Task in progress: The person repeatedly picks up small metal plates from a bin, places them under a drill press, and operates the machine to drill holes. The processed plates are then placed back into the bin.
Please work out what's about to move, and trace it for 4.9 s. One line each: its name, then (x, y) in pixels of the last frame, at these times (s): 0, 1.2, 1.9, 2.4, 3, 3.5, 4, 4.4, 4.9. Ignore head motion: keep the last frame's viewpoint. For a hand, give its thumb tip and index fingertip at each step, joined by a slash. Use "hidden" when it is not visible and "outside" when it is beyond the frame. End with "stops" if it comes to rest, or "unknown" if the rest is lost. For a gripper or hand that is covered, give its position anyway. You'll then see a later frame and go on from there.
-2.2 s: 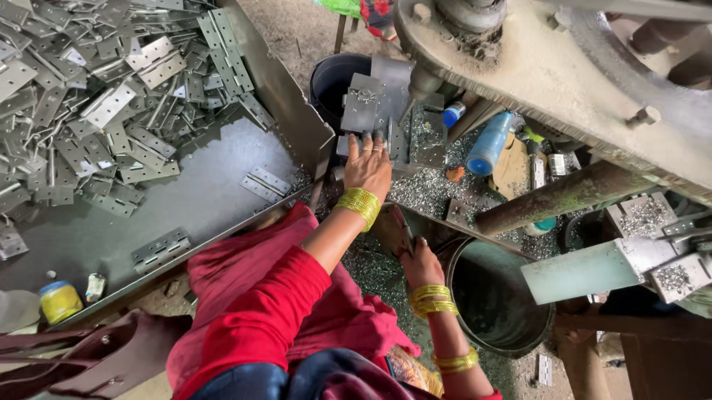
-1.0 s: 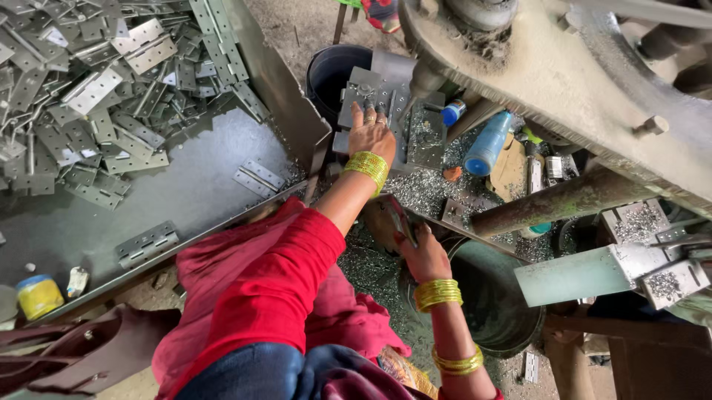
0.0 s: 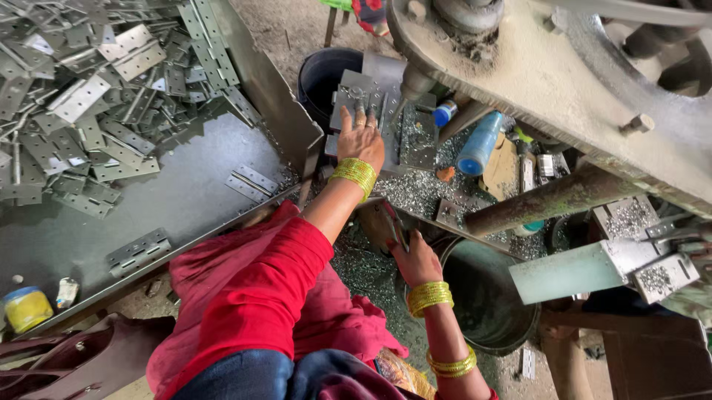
steel hinge plate: (373, 111) (373, 112) (374, 107) (374, 110) (374, 109) (375, 110) (378, 99) stops
left hand: (376, 137)/(375, 120) (374, 140)/(370, 126) (371, 150)/(369, 121) (369, 144)/(366, 129) (369, 144)/(368, 131) (373, 142)/(370, 131) (379, 131)/(373, 119) (380, 130)/(374, 115) (345, 172)/(354, 153)
right hand: (390, 244)/(406, 240) (391, 244)/(406, 240) (389, 236)/(407, 226) (389, 240)/(403, 228) (386, 248)/(400, 243) (383, 253)/(395, 252) (386, 252)/(399, 252) (383, 251)/(397, 248) (400, 246)/(405, 247)

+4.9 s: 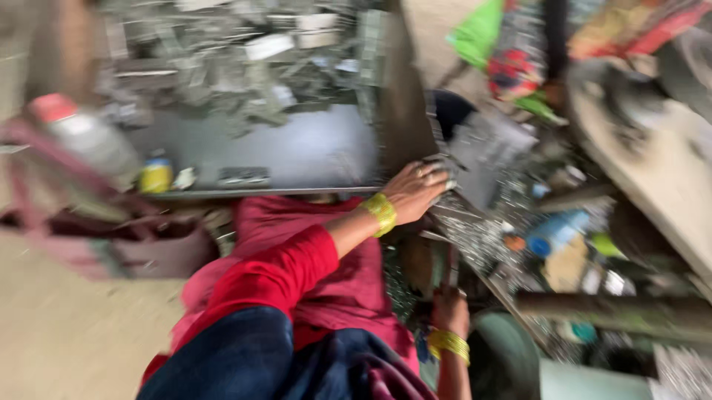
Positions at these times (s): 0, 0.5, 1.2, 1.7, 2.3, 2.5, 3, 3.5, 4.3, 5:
drill press lever handle: (451, 261) (479, 229) (469, 231) (469, 246) (440, 264) (436, 271) (437, 272) (436, 271) (453, 251) (460, 241)
steel hinge plate: (244, 178) (248, 179) (249, 177) (474, 193) (482, 176) (477, 176) (484, 166) (491, 156) (482, 183) (473, 188)
left hand: (426, 197)/(442, 185) (256, 185)/(261, 153) (241, 178)/(233, 168) (463, 216)/(466, 203) (466, 197)/(463, 181) (460, 197)/(455, 187) (466, 190)/(464, 179) (465, 185)/(465, 173) (452, 199)/(457, 189) (446, 208)/(442, 201)
right hand: (435, 288)/(437, 292) (505, 246)/(511, 250) (481, 253)/(493, 254) (465, 260)/(477, 259) (430, 283)/(449, 279) (426, 289)/(431, 288) (429, 285)/(435, 289) (425, 285)/(434, 291) (458, 269)/(482, 262) (467, 255)/(472, 250)

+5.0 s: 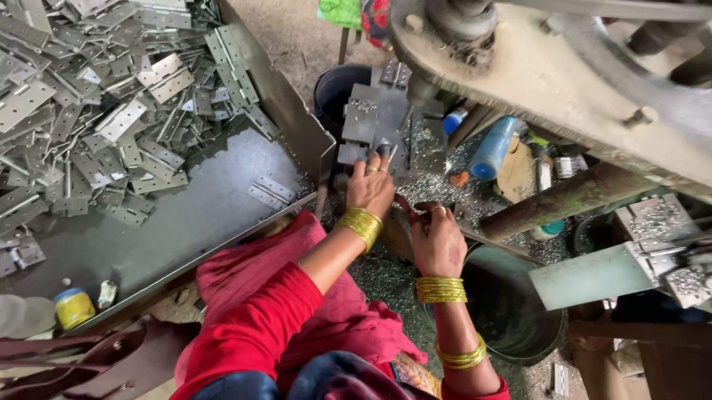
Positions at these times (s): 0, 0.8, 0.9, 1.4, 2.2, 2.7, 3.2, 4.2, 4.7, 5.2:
drill press lever handle: (405, 207) (407, 227) (406, 240) (408, 236) (410, 236) (406, 243) (406, 243) (403, 181) (404, 186) (397, 191)
steel hinge plate: (386, 156) (386, 137) (385, 139) (386, 139) (384, 127) (385, 120) (387, 110) (392, 102) stops
steel hinge plate: (271, 192) (271, 192) (271, 192) (271, 192) (271, 192) (271, 192) (271, 192) (271, 192) (273, 199) (301, 205)
left hand: (384, 179)/(379, 174) (391, 153)/(385, 142) (390, 156)/(384, 146) (386, 163)/(383, 156) (381, 153)/(384, 144) (385, 148)/(384, 141) (390, 138)/(388, 125) (261, 192)/(269, 175) (277, 206)/(270, 195) (293, 200)/(294, 194)
right hand: (416, 217)/(420, 209) (406, 249)/(427, 235) (403, 260)/(417, 257) (403, 259)/(416, 255) (405, 260)/(415, 256) (402, 263)/(413, 261) (398, 269)/(412, 263) (427, 188)/(442, 182) (423, 192)/(436, 183) (409, 201)/(418, 203)

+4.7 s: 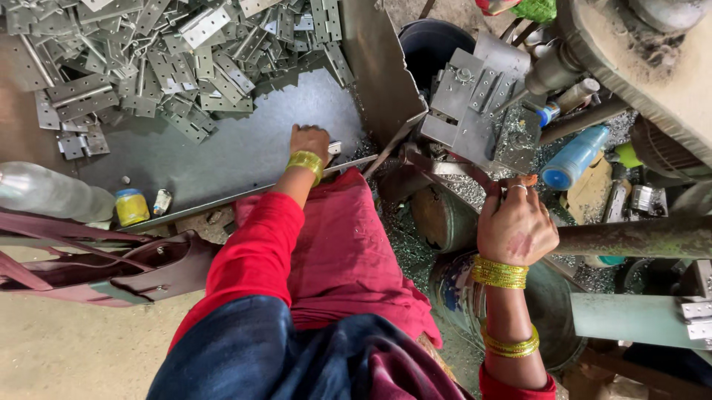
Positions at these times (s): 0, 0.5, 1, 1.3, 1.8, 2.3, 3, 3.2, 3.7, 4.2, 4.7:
drill press lever handle: (476, 174) (468, 178) (468, 196) (454, 208) (453, 211) (450, 218) (449, 215) (445, 222) (444, 224) stops
steel hinge plate: (329, 149) (362, 165) (468, 135) (471, 116) (474, 118) (477, 115) (483, 107) (482, 104) (477, 105) (480, 97) (487, 86)
left hand: (326, 156)/(321, 142) (346, 155)/(348, 149) (455, 161)/(449, 151) (466, 136)/(459, 124) (452, 147)/(447, 137) (457, 142)/(451, 138) (460, 135)/(454, 122) (460, 132)/(461, 120) (455, 138)/(457, 124) (461, 130)/(459, 116) (469, 112)/(468, 99)
right hand: (495, 187)/(513, 182) (477, 192)/(486, 197) (454, 226)/(481, 205) (446, 232)/(470, 217) (449, 235)/(465, 235) (445, 240)/(457, 241) (444, 234)/(454, 233) (434, 241)/(444, 244) (431, 245)/(440, 245) stops

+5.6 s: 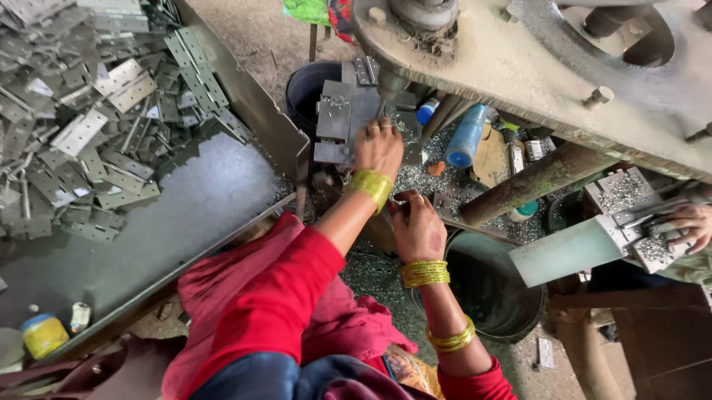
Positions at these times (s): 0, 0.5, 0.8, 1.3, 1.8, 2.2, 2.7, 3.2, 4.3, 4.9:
drill press lever handle: (395, 204) (383, 201) (388, 221) (390, 218) (392, 223) (389, 234) (389, 234) (387, 238) (397, 175) (403, 173)
steel hinge plate: (380, 120) (364, 144) (360, 132) (359, 126) (358, 117) (356, 114) (361, 103) stops
steel hinge plate: hidden hidden hidden hidden hidden hidden hidden hidden (123, 171) (177, 228)
left hand: (387, 144)/(388, 132) (365, 166)/(361, 158) (369, 151)/(361, 138) (365, 150)/(361, 145) (362, 146)/(359, 137) (362, 143)/(359, 134) (370, 136)/(365, 127) (365, 133)/(362, 123) (166, 177)/(160, 158) (208, 217)/(200, 212)
right hand: (394, 206)/(400, 199) (388, 208)/(399, 197) (392, 238)/(406, 230) (395, 240)/(407, 233) (394, 245)/(408, 239) (386, 253)/(396, 252) (385, 258)/(396, 254) (386, 256)/(397, 255) (426, 177)/(446, 188) (435, 181)/(451, 182)

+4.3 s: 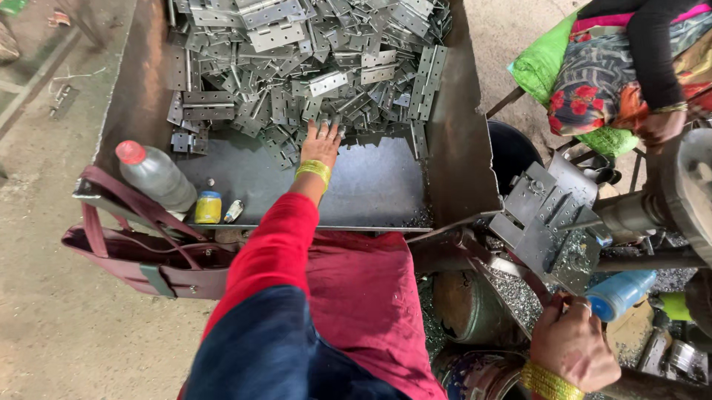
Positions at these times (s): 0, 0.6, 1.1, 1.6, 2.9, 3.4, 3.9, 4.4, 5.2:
drill press lever handle: (528, 278) (530, 277) hidden hidden (503, 288) (470, 317) (478, 315) (478, 315) (510, 290)
steel hinge plate: (327, 124) (326, 189) (318, 191) (310, 193) stops
steel hinge plate: hidden hidden (294, 112) (289, 159) (512, 233) (515, 223) (525, 208) (531, 201) (513, 245)
steel hinge plate: hidden hidden hidden (264, 150) (243, 162) stops
left hand: (335, 140)/(340, 123) (338, 190)/(335, 181) (323, 128)/(307, 109) (297, 175)/(294, 163) (499, 256)/(492, 249) (504, 246)/(504, 230) (509, 236)/(510, 227) (518, 228)/(519, 218) (492, 257)/(505, 244)

